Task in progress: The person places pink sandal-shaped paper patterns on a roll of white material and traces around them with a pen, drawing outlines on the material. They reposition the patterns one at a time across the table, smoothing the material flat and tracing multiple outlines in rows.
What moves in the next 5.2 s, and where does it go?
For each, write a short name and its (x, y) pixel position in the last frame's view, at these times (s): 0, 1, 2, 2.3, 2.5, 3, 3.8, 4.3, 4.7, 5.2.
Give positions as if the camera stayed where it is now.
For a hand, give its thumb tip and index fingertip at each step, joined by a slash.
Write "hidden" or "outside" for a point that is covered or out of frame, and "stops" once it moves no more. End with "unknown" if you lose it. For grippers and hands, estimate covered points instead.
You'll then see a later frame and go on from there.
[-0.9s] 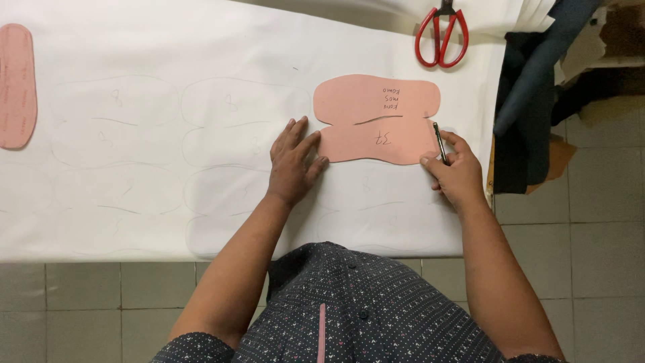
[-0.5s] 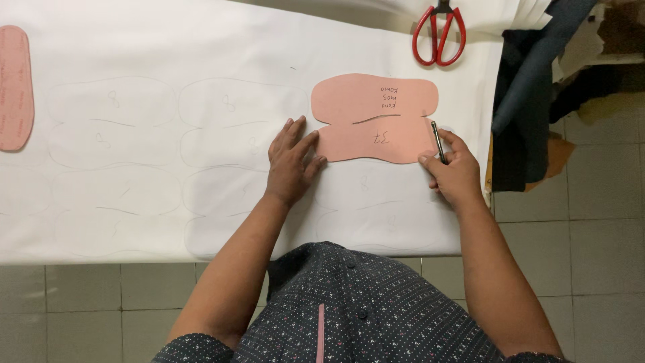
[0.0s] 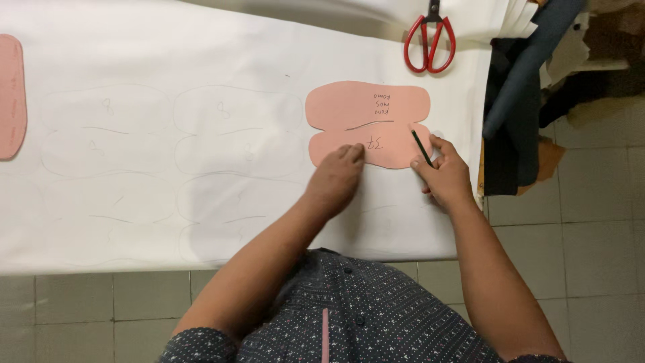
dark pen: (421, 147) (327, 119) (455, 80) (446, 120) (453, 128) (404, 165) (420, 133) (382, 124) (429, 119) (453, 141)
left hand: (356, 171)/(362, 154) (384, 183)/(390, 166) (382, 197)/(387, 157) (381, 199)/(386, 156) (380, 196)/(385, 157) (382, 124)/(382, 145) (364, 167)/(377, 155) (359, 176)/(373, 156) (361, 172)/(375, 154) (365, 167)/(373, 152)
right hand: (414, 165)/(432, 141) (319, 130)/(326, 129) (438, 81)/(439, 83) (436, 118)/(436, 118) (443, 127)/(440, 127) (391, 170)/(392, 166) (400, 133)/(398, 135) (371, 125)/(371, 125) (417, 117)/(417, 119) (441, 148)/(436, 148)

